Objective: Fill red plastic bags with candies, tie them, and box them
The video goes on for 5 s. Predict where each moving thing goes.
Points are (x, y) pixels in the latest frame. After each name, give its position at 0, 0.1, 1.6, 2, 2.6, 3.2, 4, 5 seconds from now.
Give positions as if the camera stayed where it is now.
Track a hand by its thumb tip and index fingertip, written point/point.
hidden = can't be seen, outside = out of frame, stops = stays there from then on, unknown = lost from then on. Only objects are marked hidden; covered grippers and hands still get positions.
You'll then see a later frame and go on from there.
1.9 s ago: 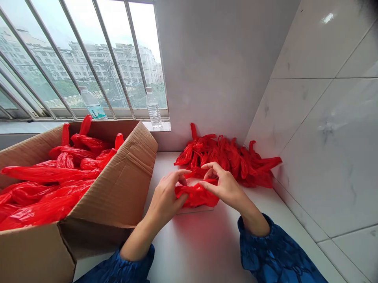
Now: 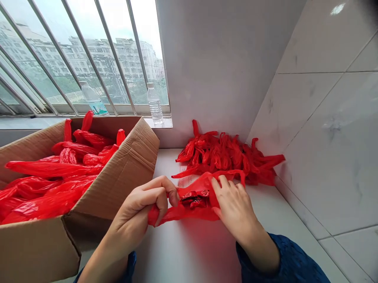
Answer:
left hand: (165, 197)/(153, 228) (165, 198)/(154, 227) (168, 207)/(168, 225) (170, 200)/(179, 208) (186, 187)/(182, 192) (190, 186)/(181, 198) (185, 184)/(178, 199) (190, 212)/(181, 226)
right hand: (221, 203)/(212, 182) (224, 207)/(210, 174) unknown

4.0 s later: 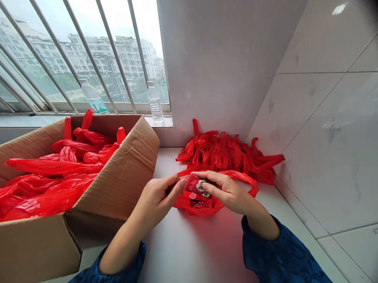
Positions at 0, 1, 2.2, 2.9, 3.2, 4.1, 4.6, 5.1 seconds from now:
red plastic bag of candies: (204, 200) (205, 197) (203, 200) (205, 222) (211, 219) (195, 222) (196, 195) (200, 214)
left hand: (185, 182)/(178, 198) (191, 211)/(182, 224) (165, 209)/(166, 195) (196, 192)/(191, 166) (204, 190)/(201, 168) (194, 186)/(196, 187) (174, 168)/(174, 169) (182, 178)/(186, 178)
right hand: (203, 185)/(190, 174) (214, 199)/(209, 206) (251, 191)/(256, 192) (200, 182)/(190, 178) (212, 168)/(201, 173) (216, 192)/(209, 200) (254, 202)/(259, 217) (224, 192)/(230, 195)

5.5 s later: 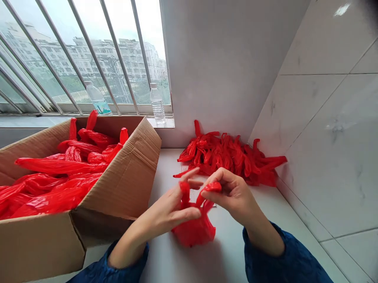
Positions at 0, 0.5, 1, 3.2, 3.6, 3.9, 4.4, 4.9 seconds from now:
red plastic bag of candies: (194, 224) (197, 199) (193, 207) (126, 135) stops
red plastic bag of candies: hidden hidden hidden hidden hidden hidden (204, 152) (213, 161)
left hand: (204, 211)/(203, 184) (194, 195)/(199, 195) (195, 198)/(199, 195) unknown
right hand: (202, 194)/(213, 190) (196, 228)/(193, 166) (188, 214)/(196, 214) (219, 184)/(214, 173) (222, 182)/(218, 173) (215, 153)/(212, 155) (199, 136)/(200, 134) (221, 156)/(223, 151)

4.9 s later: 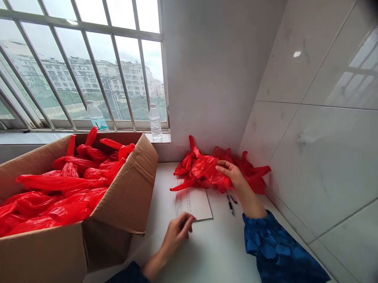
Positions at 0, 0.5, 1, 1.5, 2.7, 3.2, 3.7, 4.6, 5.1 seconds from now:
red plastic bag of candies: (210, 172) (198, 200) (196, 205) (199, 212) (199, 220) (194, 214) (194, 210) (194, 210) (192, 205)
left hand: (193, 217)/(195, 222) (190, 201)/(191, 196) (183, 204)/(183, 196) (194, 210)/(192, 201) (192, 214)/(193, 209) unknown
right hand: (217, 167)/(218, 163) (206, 190)/(208, 186) (206, 199)/(205, 197) (206, 207)/(199, 202) (204, 216)/(199, 211) (202, 216)/(199, 212) (199, 212)/(198, 211) (200, 206)/(198, 204) (208, 198)/(208, 200)

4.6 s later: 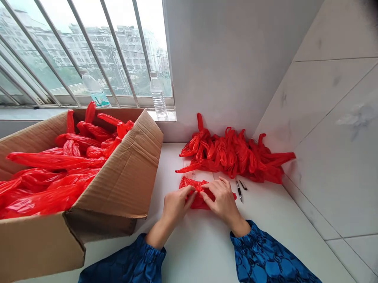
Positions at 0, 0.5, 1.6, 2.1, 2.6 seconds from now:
left hand: (195, 192)/(194, 193) (179, 181)/(178, 190) (186, 187)/(189, 176) (178, 183)/(181, 183) (173, 201)/(174, 201)
right hand: (204, 191)/(202, 189) (214, 184)/(213, 186) (208, 188)/(211, 182) (222, 179)/(223, 183) (243, 185)/(253, 177)

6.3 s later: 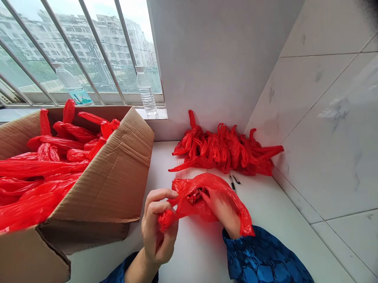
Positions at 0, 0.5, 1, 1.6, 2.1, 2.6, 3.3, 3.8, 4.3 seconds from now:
red plastic bag of candies: (201, 197) (202, 198) (207, 197) (208, 195) (208, 195) (208, 195) (207, 195) (202, 196) (204, 198)
dark red candy packet with a white picture: hidden (196, 196) (201, 197) (200, 195) (199, 196) (199, 196) (205, 192) (199, 196) hidden
left hand: (170, 215)/(173, 216) (171, 214)/(174, 215) (177, 217)/(180, 208) (187, 198)/(188, 202) (185, 198)/(187, 203) (184, 199)/(187, 203) (182, 202)/(186, 209) (167, 219)/(178, 215) (172, 216)/(181, 213)

